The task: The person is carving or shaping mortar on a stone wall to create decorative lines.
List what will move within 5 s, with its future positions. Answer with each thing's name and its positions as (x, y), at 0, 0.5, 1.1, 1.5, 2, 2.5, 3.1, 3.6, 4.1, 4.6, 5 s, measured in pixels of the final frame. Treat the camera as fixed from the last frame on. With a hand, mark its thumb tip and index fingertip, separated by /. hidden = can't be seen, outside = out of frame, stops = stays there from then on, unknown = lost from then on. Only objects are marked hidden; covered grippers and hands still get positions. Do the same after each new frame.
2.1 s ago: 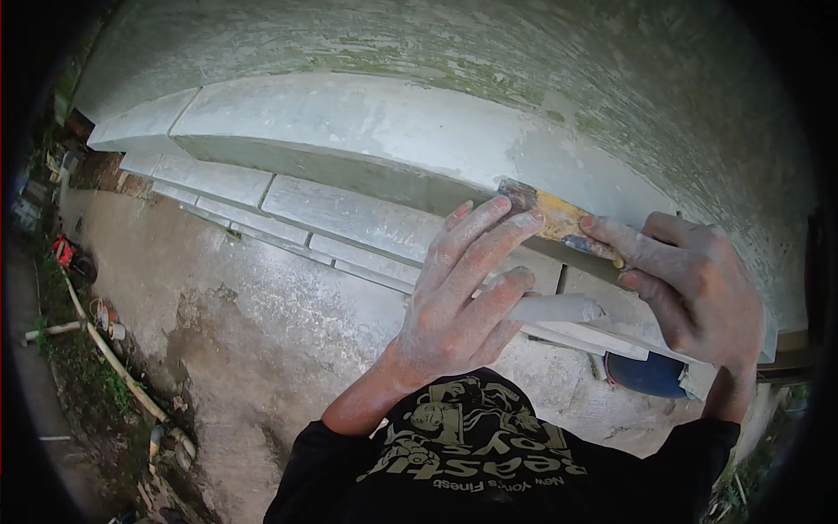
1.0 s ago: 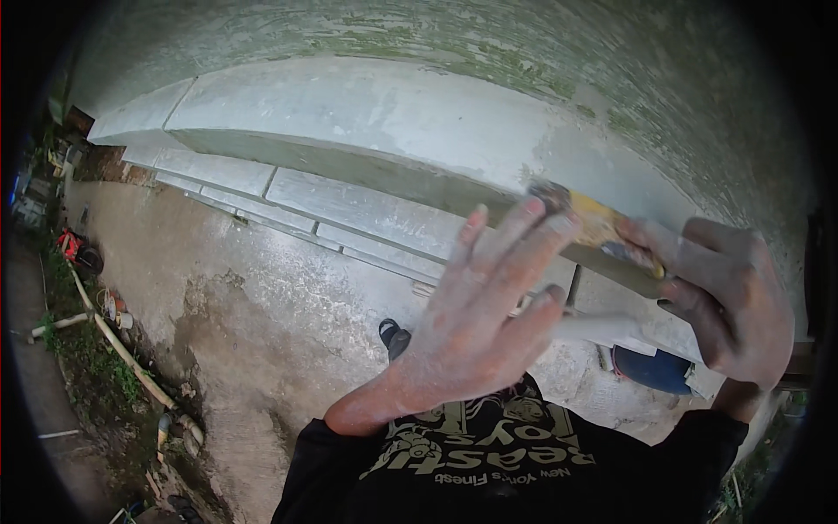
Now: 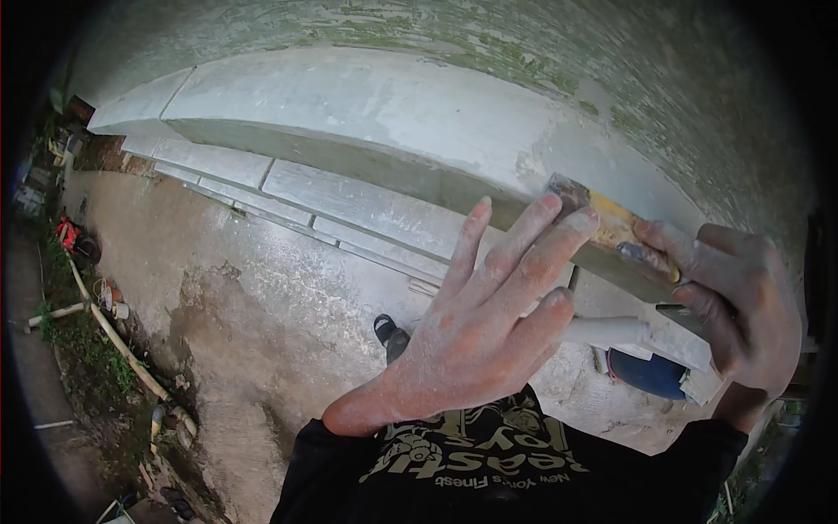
rusty putty knife with dark handle: (638, 245) (621, 224) (637, 255) (630, 259) (622, 246) (636, 245) (601, 222) (601, 221) (588, 218) (603, 260) (612, 300)
rolled gray-white sandpaper tube: (589, 330) (578, 308) (571, 337) (569, 349) (566, 342) (582, 343) (561, 309) (565, 308) (542, 280) (551, 322) (535, 338)
left hand: (552, 311)/(539, 311) (546, 300)/(532, 298) (542, 318)/(530, 315) (537, 323)/(519, 324) (539, 313)/(523, 320) (550, 314)/(524, 318) (531, 300)/(508, 294) (531, 284)/(509, 284) (508, 278)/(489, 290) (510, 299)/(496, 297) (490, 314)/(483, 310)
right hand: (669, 289)/(648, 215) (668, 280)/(644, 208) (673, 300)/(633, 233) (673, 305)/(632, 242) (672, 300)/(635, 235) (663, 301)/(627, 221) (648, 279)/(603, 202) (625, 287)/(581, 195) (640, 290)/(602, 206) (634, 321)/(607, 233) (624, 390)/(625, 275)

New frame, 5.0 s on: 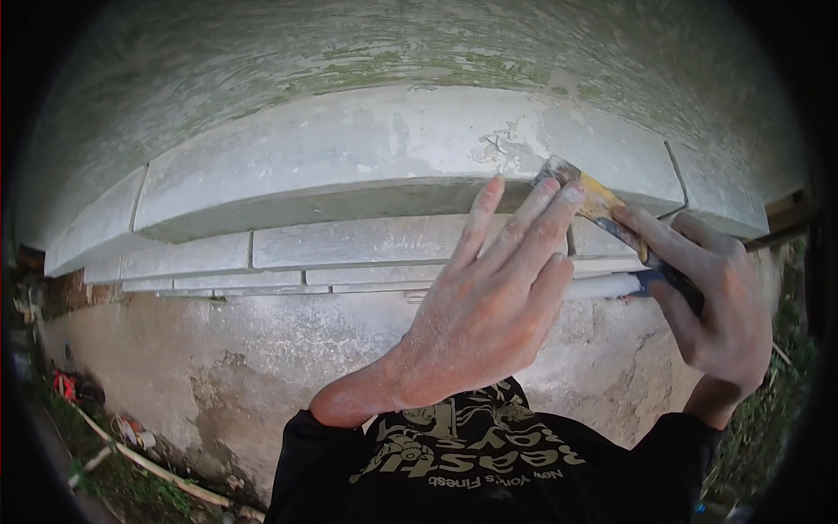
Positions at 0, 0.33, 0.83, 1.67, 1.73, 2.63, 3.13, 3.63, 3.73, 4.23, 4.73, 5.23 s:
rusty putty knife with dark handle: (631, 233) (652, 259) (623, 263) (615, 253) (607, 233) (596, 210) (599, 203) (601, 182) (593, 162) (600, 149) (624, 168) (617, 146)
rolled gray-white sandpaper tube: (587, 287) (592, 283) (574, 283) (570, 285) (570, 252) (572, 235) (582, 222) (594, 193) (591, 175) (405, 149) (402, 139) (389, 127)
left hand: (543, 285)/(538, 284) (556, 290)/(569, 241) (548, 292)/(564, 240) (552, 275)/(569, 222) (550, 272)/(564, 219) (541, 240)/(579, 185) (556, 240)/(570, 191) (556, 212)/(586, 155) (559, 213)/(588, 158) (401, 141)/(410, 123) (394, 139)/(398, 123) (395, 128)/(399, 121)
right hand: (666, 292)/(632, 211) (681, 370)/(695, 270) (654, 432)/(655, 393) (649, 456)/(639, 391) (680, 419)/(650, 368) (629, 351)/(630, 330) (642, 340)/(638, 324) (671, 302)/(664, 294) (659, 295)/(655, 288) (657, 284)/(653, 275) (703, 217)/(689, 226) (721, 247)/(703, 250)

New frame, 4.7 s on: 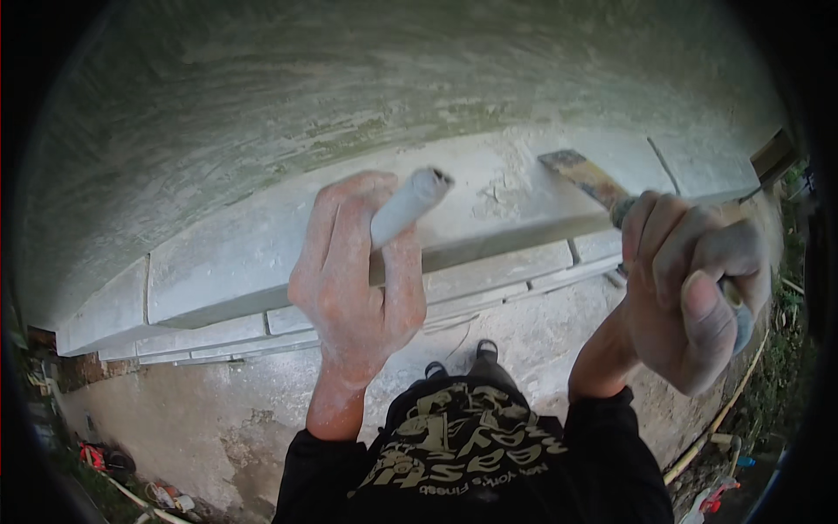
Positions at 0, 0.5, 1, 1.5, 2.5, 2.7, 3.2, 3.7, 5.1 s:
rusty putty knife with dark handle: (621, 206) (612, 186) (623, 226) (601, 219) (600, 209) (591, 192) (622, 277) (599, 248) (602, 253)
rolled gray-white sandpaper tube: (403, 210) (389, 200) (390, 201) (383, 199) (389, 197) (388, 194) (402, 197) (400, 192) (403, 184)
left hand: (395, 210)/(396, 194) (395, 201)/(397, 191) (389, 215)/(397, 199) (395, 215)/(393, 206) stops
right hand: (700, 242)/(687, 247) (718, 269)/(702, 265) (671, 283)/(669, 280) (667, 337)/(663, 316) (653, 286)/(661, 281) (627, 251)/(641, 259) (678, 394)/(679, 371) (650, 364)/(661, 344) (689, 345)/(690, 333)

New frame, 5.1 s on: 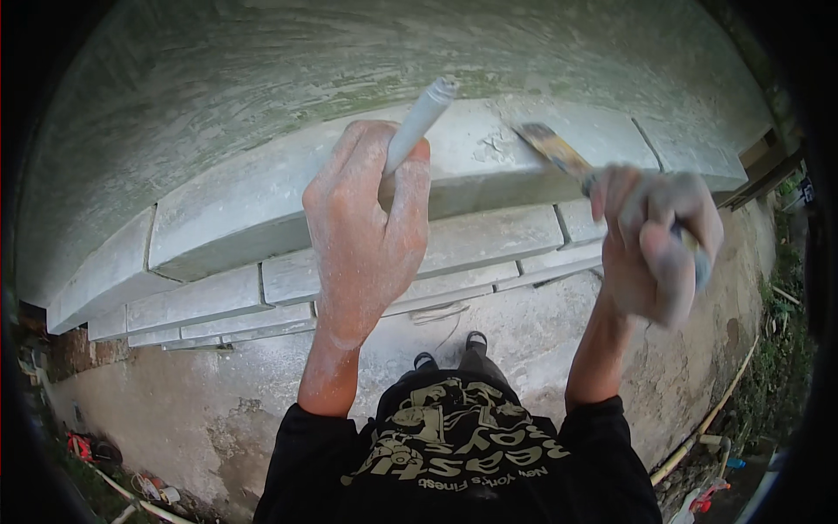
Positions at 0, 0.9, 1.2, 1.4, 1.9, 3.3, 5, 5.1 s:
rusty putty knife with dark handle: (587, 177) (591, 160) (608, 184) (602, 190) (611, 292) (598, 315) (608, 303) (607, 304)
rolled gray-white sandpaper tube: (414, 128) (408, 127) (413, 127) (394, 130) (356, 178) (436, 130) (468, 140) (494, 137)
left hand: (414, 153)/(407, 151) (411, 151)/(404, 150) (412, 148)/(402, 147) (405, 146)/(401, 148) (351, 193)/(336, 175) (467, 118)/(427, 140) (504, 143)/(469, 147) (513, 144)/(483, 150)
right hand: (675, 248)/(676, 250) (668, 216)/(660, 214) (677, 257)/(673, 252) (656, 267)/(654, 265) (606, 305)/(607, 312) (592, 318)/(593, 320) (602, 305)/(603, 307) (601, 306)/(602, 308)

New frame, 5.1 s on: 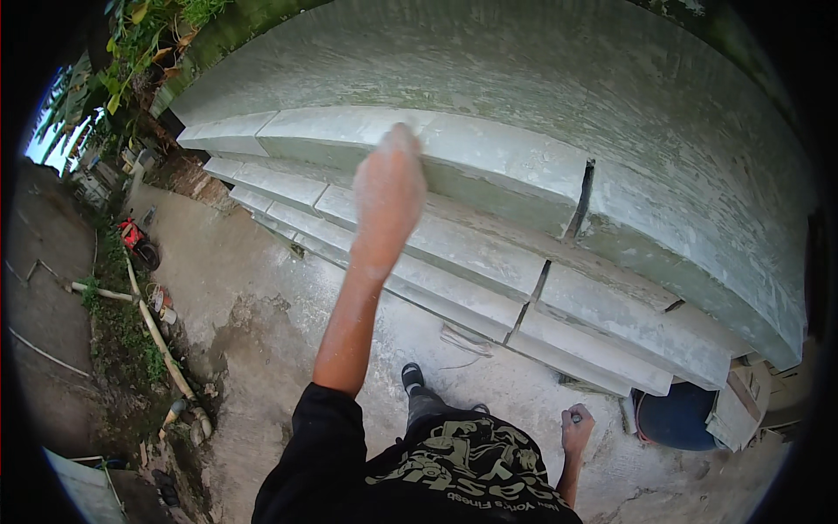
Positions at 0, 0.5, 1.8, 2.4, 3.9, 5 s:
rusty putty knife with dark handle: (576, 415) (575, 413) (570, 447) (571, 446) (575, 443) (568, 438)
rolled gray-white sandpaper tube: (411, 131) (453, 147) (582, 168) (491, 140) (575, 171) (559, 176)
left hand: (416, 136)/(410, 140) (436, 155)/(428, 155) (561, 174)/(556, 166) (502, 160)/(498, 169) (574, 200)/(571, 190) (548, 189)/(551, 173)
right hand: (568, 412)/(569, 415) (568, 412)/(569, 415) (561, 446)/(560, 448) (566, 443)/(565, 445) (570, 441)/(569, 443) (562, 436)/(562, 438)

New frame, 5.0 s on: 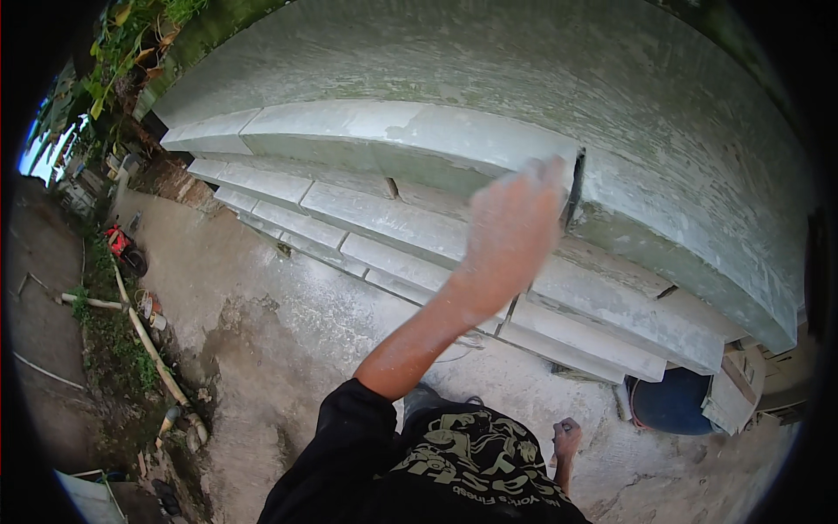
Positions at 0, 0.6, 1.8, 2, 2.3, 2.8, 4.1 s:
rusty putty knife with dark handle: (564, 427) hidden (348, 145) (348, 144) (358, 129) (344, 130) (364, 125)
rolled gray-white sandpaper tube: (550, 165) (407, 306) (315, 229) (351, 211) stops
left hand: (539, 178)/(542, 162) (400, 315)/(403, 313) (346, 196)/(356, 172) (371, 181)/(379, 150) (373, 182)/(385, 150) (376, 184)/(387, 151) (382, 187)/(386, 146)
right hand: (559, 425)/(558, 427) (560, 447)/(559, 450) (270, 178)/(335, 216) (272, 169)/(332, 206) (289, 166)/(327, 190) (297, 150)/(331, 168) (330, 140)/(352, 160)

